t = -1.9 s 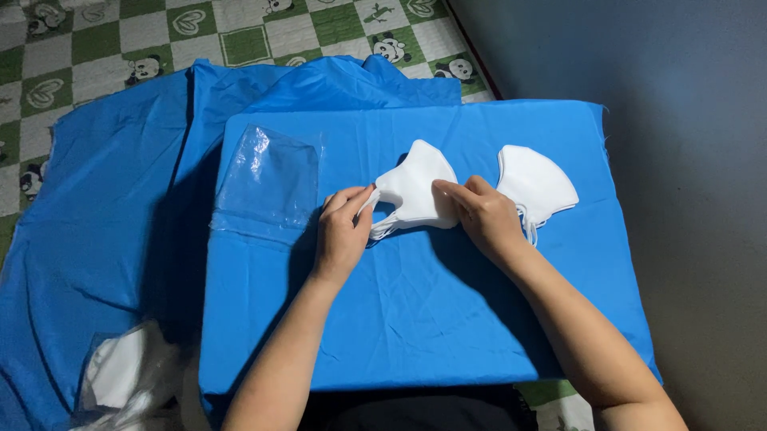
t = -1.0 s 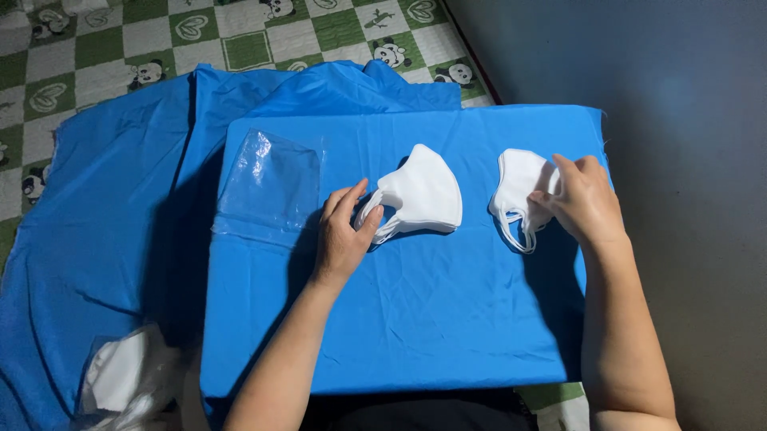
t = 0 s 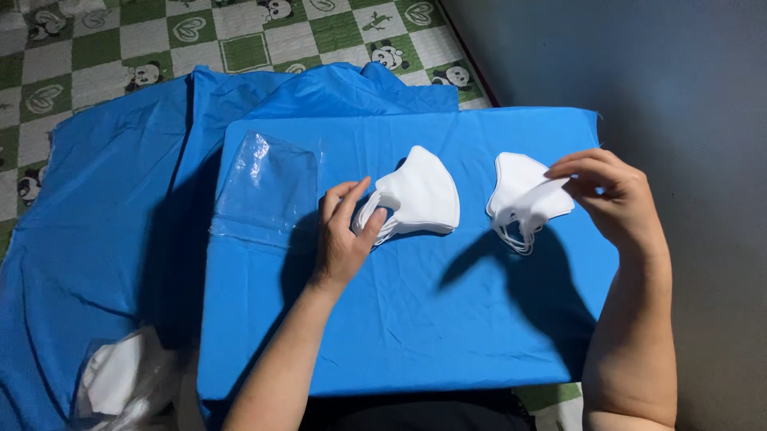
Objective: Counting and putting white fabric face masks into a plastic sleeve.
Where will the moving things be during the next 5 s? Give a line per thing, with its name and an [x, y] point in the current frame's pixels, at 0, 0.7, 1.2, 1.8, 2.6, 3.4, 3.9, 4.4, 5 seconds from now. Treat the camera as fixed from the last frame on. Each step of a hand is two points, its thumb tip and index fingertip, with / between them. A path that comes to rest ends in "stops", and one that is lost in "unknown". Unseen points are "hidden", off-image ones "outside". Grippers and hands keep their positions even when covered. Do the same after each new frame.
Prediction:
white fabric face mask: [539, 201] [436, 180] [420, 185] [418, 190] [424, 184] [424, 184] [424, 184] [424, 184] hidden
white fabric face mask: [516, 175] [516, 175] [516, 175] [516, 175] [516, 175] [528, 185] [531, 191] [458, 191] [424, 182]
left hand: [384, 214]/[369, 182] [377, 209]/[369, 178] [369, 203]/[366, 180] [382, 212]/[374, 186] [384, 212]/[369, 187] [381, 208]/[365, 183] [383, 211]/[365, 185] [421, 248]/[398, 185] [370, 205]/[367, 178]
right hand: [560, 190]/[554, 175] [467, 192]/[474, 150] [458, 196]/[455, 164] [453, 201]/[439, 186] [507, 188]/[501, 158] [544, 205]/[554, 168] [560, 189]/[560, 183] [495, 201]/[491, 182] [455, 199]/[457, 159]

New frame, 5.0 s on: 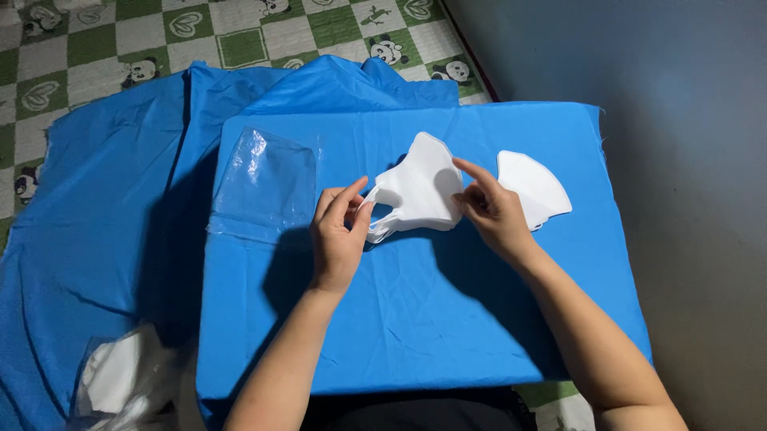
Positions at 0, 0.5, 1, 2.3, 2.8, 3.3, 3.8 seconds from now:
white fabric face mask: [533, 187] [533, 187] [533, 187] [523, 188] [528, 193] [442, 197] [425, 183]
left hand: [368, 203]/[365, 176] [387, 211]/[372, 179] [374, 213]/[373, 183] [382, 207]/[363, 177] [384, 211]/[364, 178] [402, 228]/[391, 185] [369, 202]/[367, 176]
right hand: [454, 197]/[456, 157] [453, 200]/[440, 183] [452, 200]/[441, 187] [535, 207]/[554, 170] [556, 181]/[558, 170] [483, 200]/[477, 179] [460, 190]/[462, 158]

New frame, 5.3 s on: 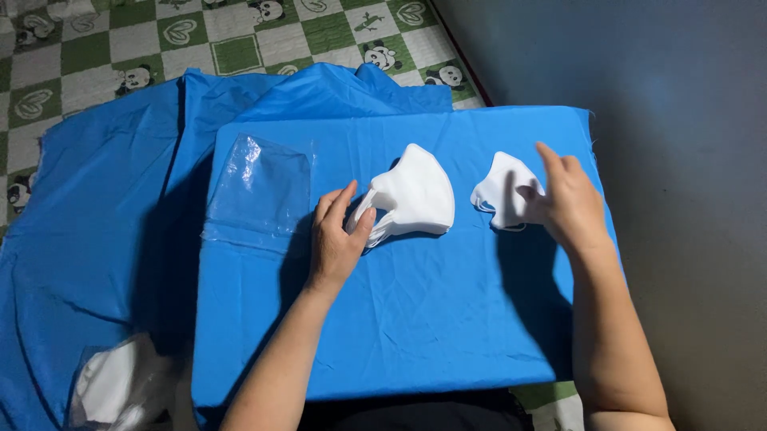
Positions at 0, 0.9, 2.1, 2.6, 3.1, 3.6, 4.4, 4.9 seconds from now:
stack of white face masks: [412, 204] [412, 204] [412, 204] [412, 204] [417, 193] [421, 196] [425, 197] [437, 212]
white fabric face mask: [509, 190] [511, 189] [413, 186] [409, 187] [420, 187] hidden hidden hidden
left hand: [373, 210]/[354, 181] [376, 213]/[358, 180] [365, 210]/[360, 181] [376, 207]/[357, 177] [388, 213]/[354, 175] [403, 189]/[370, 165] [421, 194]/[390, 172] [411, 238]/[408, 195]
right hand: [525, 196]/[541, 148] [538, 204]/[537, 182] [450, 189]/[447, 159] [443, 189]/[445, 165] [437, 197]/[444, 163] [438, 198]/[445, 164] [435, 201]/[449, 159] [421, 240]/[423, 175]

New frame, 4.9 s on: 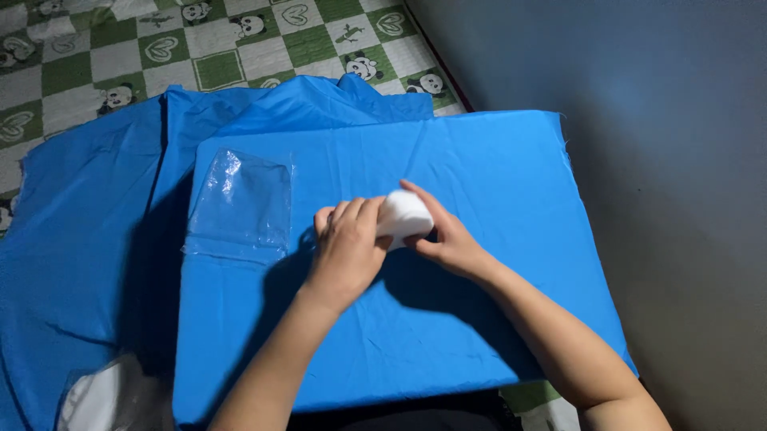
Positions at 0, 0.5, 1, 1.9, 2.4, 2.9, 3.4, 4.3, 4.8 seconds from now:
stack of white face masks: [399, 218] [386, 225] [385, 227] [384, 230] [384, 230] [363, 229] [381, 226] stops
left hand: [390, 244]/[384, 202] [393, 251]/[372, 206] [398, 248]/[379, 208] [398, 245]/[380, 213] [398, 249]/[378, 217] [372, 250]/[341, 213] [398, 242]/[374, 210] [402, 243]/[380, 213] [397, 244]/[369, 213]
right hand: [400, 246]/[399, 181] [400, 242]/[407, 179] [403, 241]/[407, 181] [407, 249]/[397, 196] [409, 256]/[414, 189] [426, 241]/[440, 172] [399, 260]/[402, 196] [399, 259]/[402, 197] [408, 255]/[407, 198]

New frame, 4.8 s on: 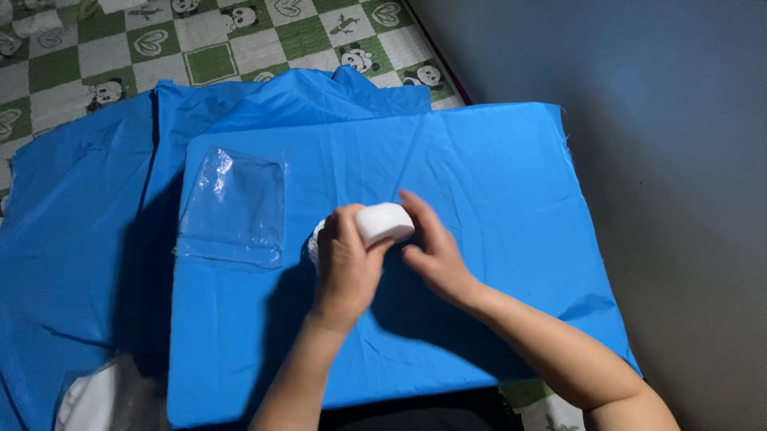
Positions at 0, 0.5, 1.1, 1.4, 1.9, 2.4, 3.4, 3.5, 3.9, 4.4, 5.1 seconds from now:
stack of white face masks: [379, 226] [360, 242] [396, 258] [389, 266] [391, 280] [392, 281] [390, 282] [390, 282] [390, 282] [388, 290] [388, 277]
clear plastic sleeve: [234, 208] [234, 208] [234, 208] [234, 208] [234, 208] [234, 208] [243, 195] [251, 195] [305, 195] [356, 193] [368, 196]
left hand: [394, 243]/[365, 211] [378, 256]/[346, 218] [396, 300]/[358, 235] [352, 321]/[340, 277] [354, 331]/[331, 294] [240, 246]/[235, 199] [233, 224]/[228, 167] [247, 226]/[238, 175] [318, 236]/[302, 193] [349, 216]/[354, 212] [362, 221]/[359, 226]
right hand: [406, 253]/[405, 194] [453, 211]/[446, 169] [412, 259]/[398, 224] [408, 246]/[396, 204] [403, 261]/[397, 227] [402, 261]/[399, 225] [401, 262]/[397, 227] [400, 262]/[395, 227] [400, 263]/[397, 229] [404, 270]/[393, 232] [402, 260]/[394, 224]

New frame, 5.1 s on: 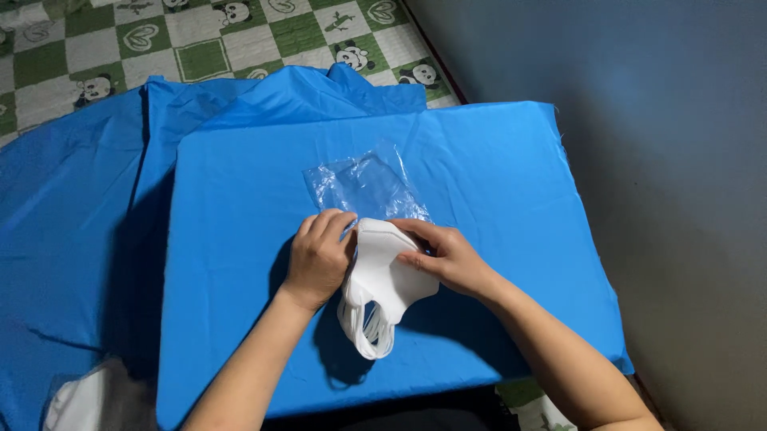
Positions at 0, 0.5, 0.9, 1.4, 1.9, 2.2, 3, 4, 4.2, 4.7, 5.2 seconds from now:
stack of white face masks: [386, 277] [386, 270] [382, 269] [383, 266] [384, 264] [384, 264] [381, 253] [377, 252] [375, 251] [367, 246] [367, 242]
clear plastic sleeve: [367, 195] [366, 192] [364, 187] [372, 185] [372, 193] [374, 192] [378, 183] [369, 188] [368, 192] [359, 192] [359, 192]
left hand: [359, 221]/[357, 226] [358, 217]/[356, 215] [354, 207]/[351, 207] [371, 230]/[368, 228] [367, 244]/[350, 218] [373, 246]/[357, 220] [358, 231]/[358, 231] [367, 244]/[359, 226] [369, 242]/[360, 225] [362, 232]/[356, 227] [354, 228]/[355, 233]
right hand: [400, 259]/[392, 223] [395, 254]/[387, 211] [391, 254]/[371, 243] [395, 246]/[380, 229] [397, 245]/[387, 219] [397, 243]/[389, 221] [393, 246]/[391, 214] [391, 308]/[381, 217] [416, 274]/[382, 220] [400, 241]/[364, 211] [396, 233]/[360, 211]

